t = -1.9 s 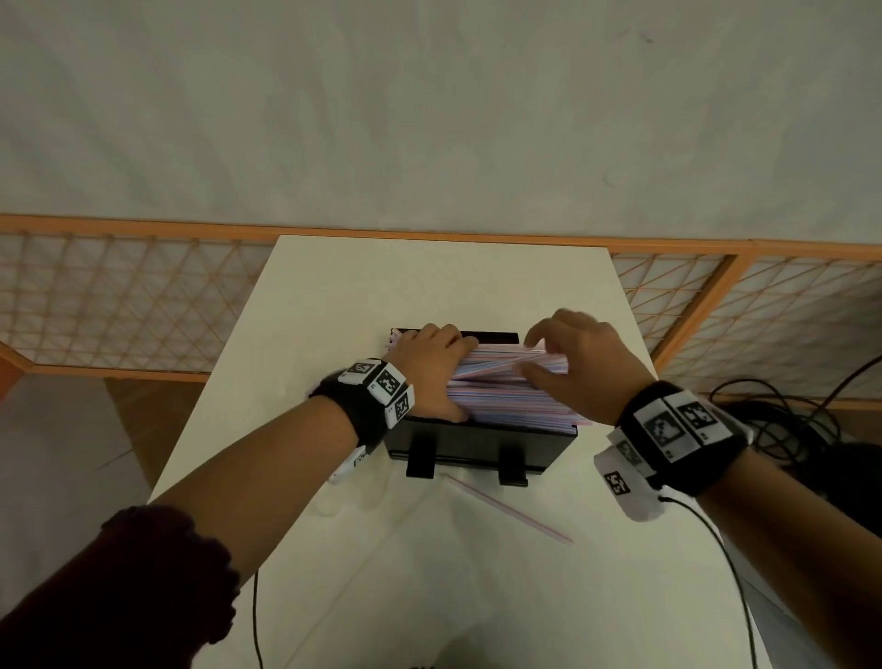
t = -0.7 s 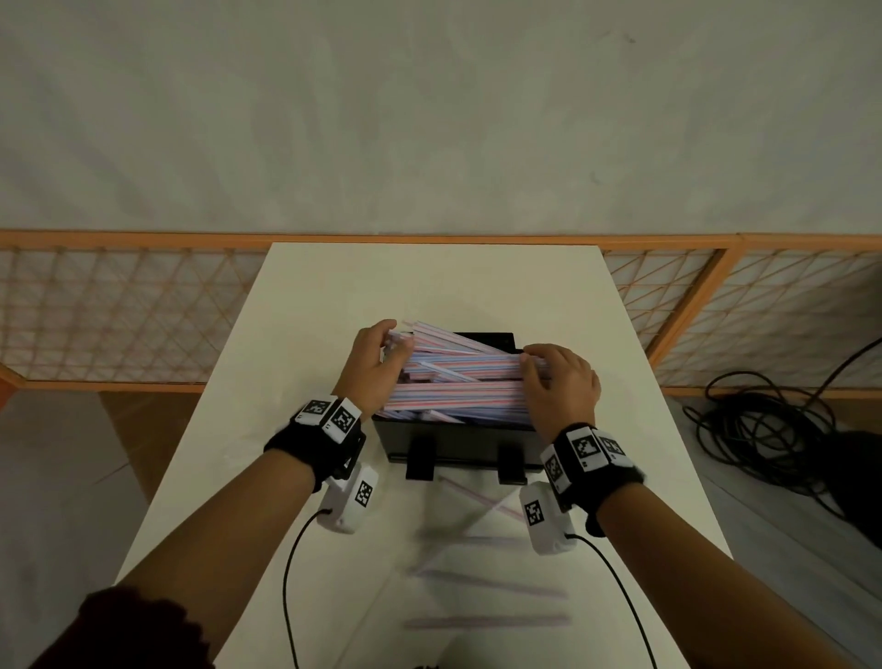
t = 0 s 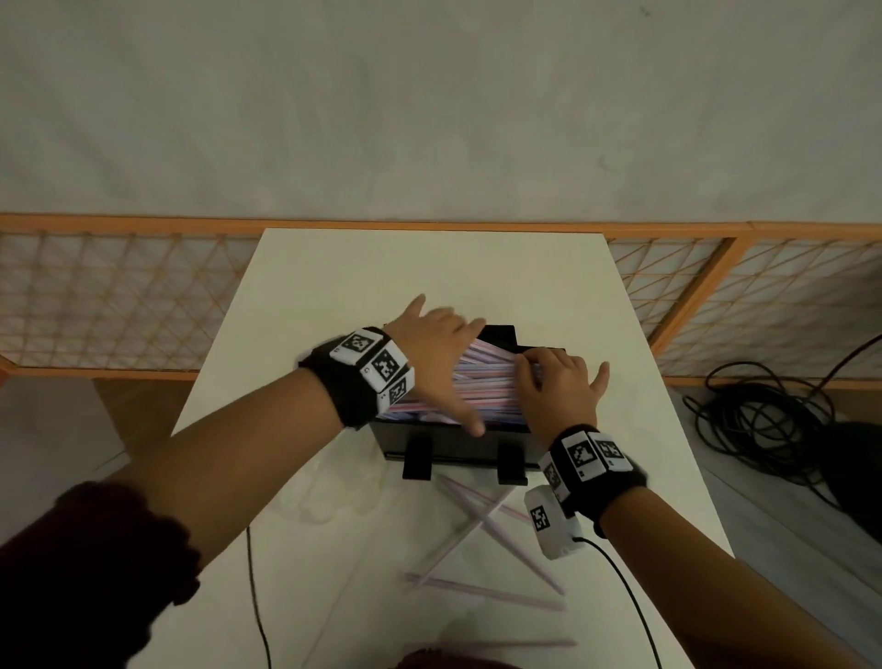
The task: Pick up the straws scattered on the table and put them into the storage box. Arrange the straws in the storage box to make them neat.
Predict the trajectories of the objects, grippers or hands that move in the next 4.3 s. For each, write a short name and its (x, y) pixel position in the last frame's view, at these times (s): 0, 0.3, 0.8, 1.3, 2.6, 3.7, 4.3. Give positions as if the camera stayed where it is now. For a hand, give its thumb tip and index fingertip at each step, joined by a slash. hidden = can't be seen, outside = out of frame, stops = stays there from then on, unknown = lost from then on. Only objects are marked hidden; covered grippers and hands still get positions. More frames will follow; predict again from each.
small bunch of pink striped straws: (488, 559) (488, 559) (488, 559) (475, 573) (460, 309) hidden hidden
left hand: (483, 426)/(482, 317) (447, 413)/(458, 327) (460, 408)/(459, 335) (455, 409)/(456, 339) (466, 402)/(465, 349) (436, 328)/(413, 302) (459, 442)/(466, 340)
right hand: (524, 357)/(520, 362) (505, 356)/(498, 369) (491, 500)/(480, 490) (459, 607)/(479, 487) (485, 339)/(471, 324) (439, 411)/(469, 344) (491, 401)/(503, 353)

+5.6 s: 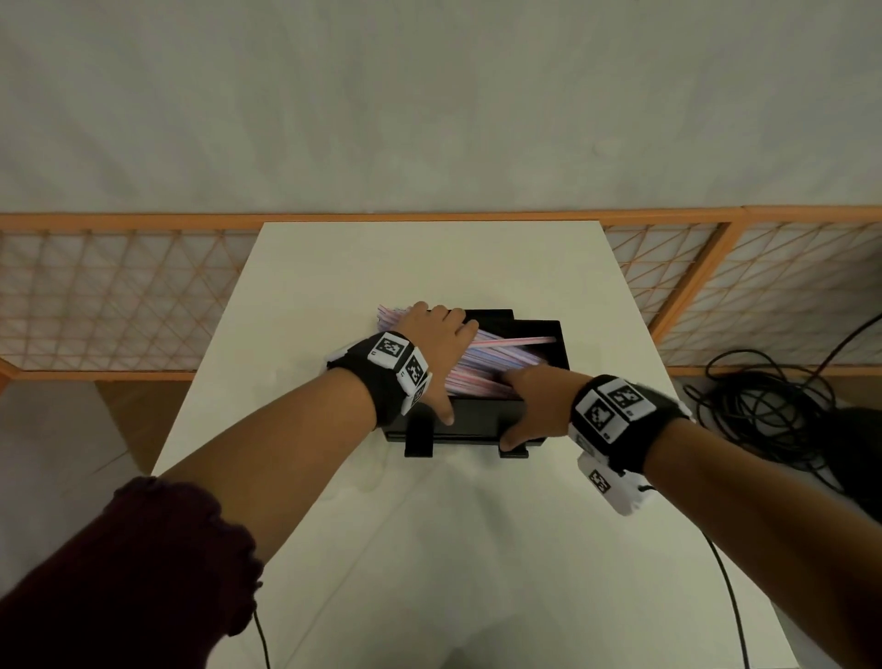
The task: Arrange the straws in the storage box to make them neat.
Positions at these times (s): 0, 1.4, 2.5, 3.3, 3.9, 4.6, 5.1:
left hand: (452, 421)/(468, 320) (435, 414)/(458, 318) (444, 411)/(462, 307) (491, 379)/(465, 313) (472, 345)/(479, 327) (383, 274)/(389, 284) (441, 342)/(419, 294)
right hand: (498, 447)/(506, 396) (450, 435)/(491, 388) (503, 412)/(505, 374) (549, 326)/(558, 294) (545, 303)/(553, 271) (470, 352)/(465, 334) (465, 352)/(457, 326)

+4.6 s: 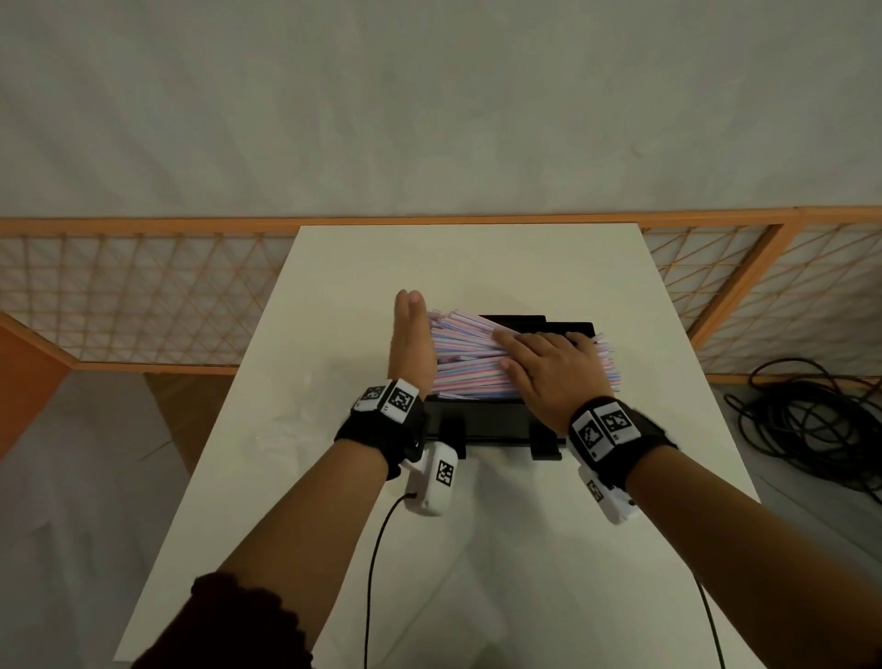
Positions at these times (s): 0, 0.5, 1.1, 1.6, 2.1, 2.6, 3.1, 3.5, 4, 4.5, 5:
left hand: (418, 285)/(423, 292) (474, 351)/(453, 302) (451, 357)/(443, 330) (445, 352)/(427, 326) (510, 416)/(497, 307) (487, 377)/(490, 318) (523, 414)/(512, 336) (521, 414)/(512, 338) (519, 415)/(511, 338) (512, 413)/(514, 340) (497, 412)/(511, 339)
right hand: (503, 363)/(497, 343) (499, 363)/(490, 335) (472, 372)/(460, 341) (483, 370)/(481, 337) (531, 366)/(525, 312) (532, 378)/(527, 336) (550, 383)/(546, 392) (518, 461)/(514, 459) (523, 459)/(523, 459) (502, 442)/(505, 431) (514, 430)/(515, 439)

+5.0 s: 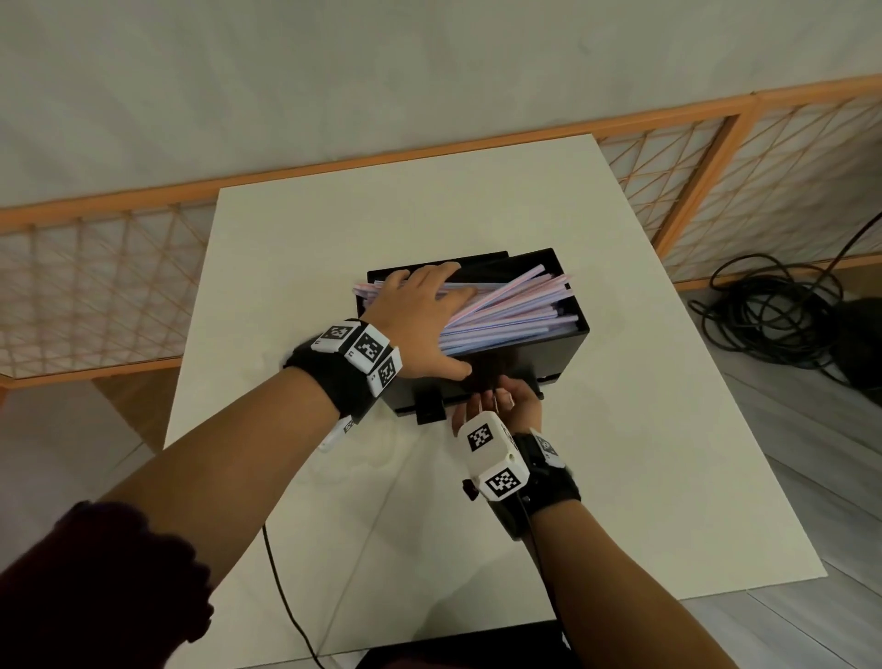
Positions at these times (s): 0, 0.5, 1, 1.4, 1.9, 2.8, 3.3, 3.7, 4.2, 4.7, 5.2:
large bundle of pink and blue striped straws: (473, 312) (468, 308) (455, 308) (454, 312) (452, 301) (467, 304) (466, 306) (469, 309) (459, 314) (460, 311) (466, 327)
left hand: (470, 367)/(473, 284) (480, 319)/(470, 278) (443, 329)/(425, 273) (420, 322)/(392, 286) (351, 283)/(346, 264) (473, 349)/(410, 272) (502, 368)/(449, 256) (489, 367)/(456, 273) (489, 375)/(447, 279) (492, 376)/(445, 283) (489, 378)/(445, 306)
right hand: (490, 380)/(493, 390) (479, 354)/(494, 366) (439, 298)/(427, 261) (477, 341)/(458, 273) (469, 325)/(455, 276) (522, 315)/(492, 272) (500, 366)/(484, 314) (467, 379)/(478, 333) (456, 348)/(459, 334) (463, 350)/(455, 324) (488, 300)/(521, 312)

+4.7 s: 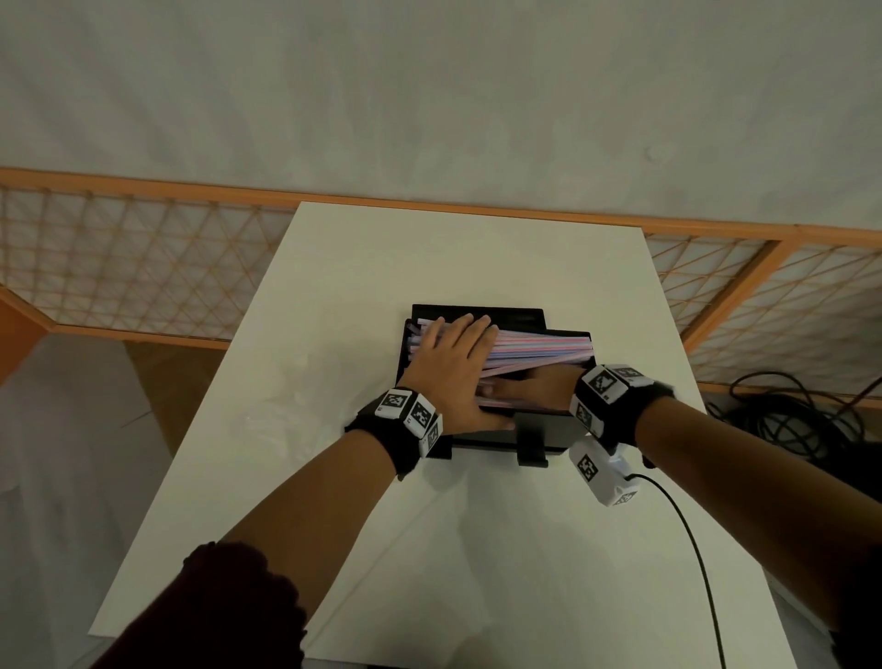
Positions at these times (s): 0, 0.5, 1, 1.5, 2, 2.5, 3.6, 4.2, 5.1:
large bundle of pink and blue striped straws: (499, 356) (503, 372) (488, 377) (490, 380) (490, 384) (488, 387) (479, 385) (488, 386) (481, 369)
left hand: (516, 421)/(491, 329) (514, 422)/(485, 349) (515, 420)/(463, 343) (521, 424)/(458, 351) (523, 421)/(465, 353) (490, 445)/(466, 356) (472, 422)/(449, 365) (472, 421)/(448, 362) (467, 411)/(443, 321)
right hand: (495, 392)/(490, 367) (530, 352)/(557, 369) (488, 365)/(506, 361) (477, 365)/(508, 362) (479, 355)/(506, 372) (481, 357)/(506, 364) (473, 362)/(500, 378) (496, 417)/(490, 365) (499, 387)/(494, 349)

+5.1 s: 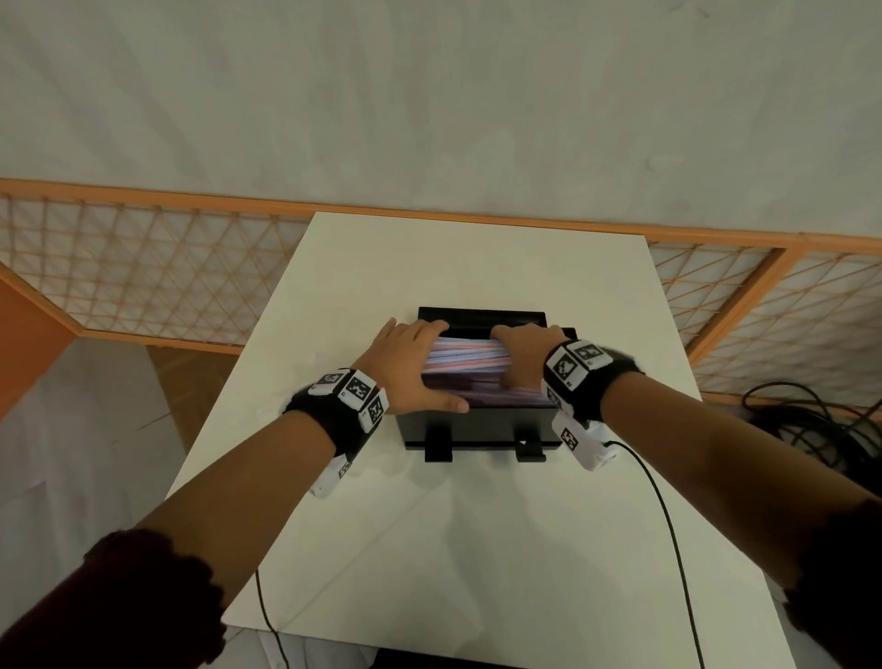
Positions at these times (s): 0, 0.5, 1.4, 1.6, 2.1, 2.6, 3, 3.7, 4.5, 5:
large bundle of pink and blue striped straws: (480, 364) (481, 370) (496, 369) (495, 366) (499, 369) (495, 356) (497, 356) (495, 368) stops
left hand: (465, 402)/(445, 319) (421, 364)/(407, 333) (482, 359)/(464, 320) (480, 359)/(461, 318) (482, 359)/(461, 318) (481, 360)/(462, 317) (482, 362)/(463, 319) (483, 359)/(461, 316) (484, 360)/(462, 320) (502, 379)/(468, 318)
right hand: (497, 382)/(494, 346) (512, 396)/(505, 338) (517, 391)/(510, 345) (509, 394)/(513, 352) (532, 363)/(521, 349) (504, 389)/(491, 363) (482, 390)/(477, 378) (511, 347)/(510, 340) (518, 377)/(515, 340) (499, 414)/(527, 407)

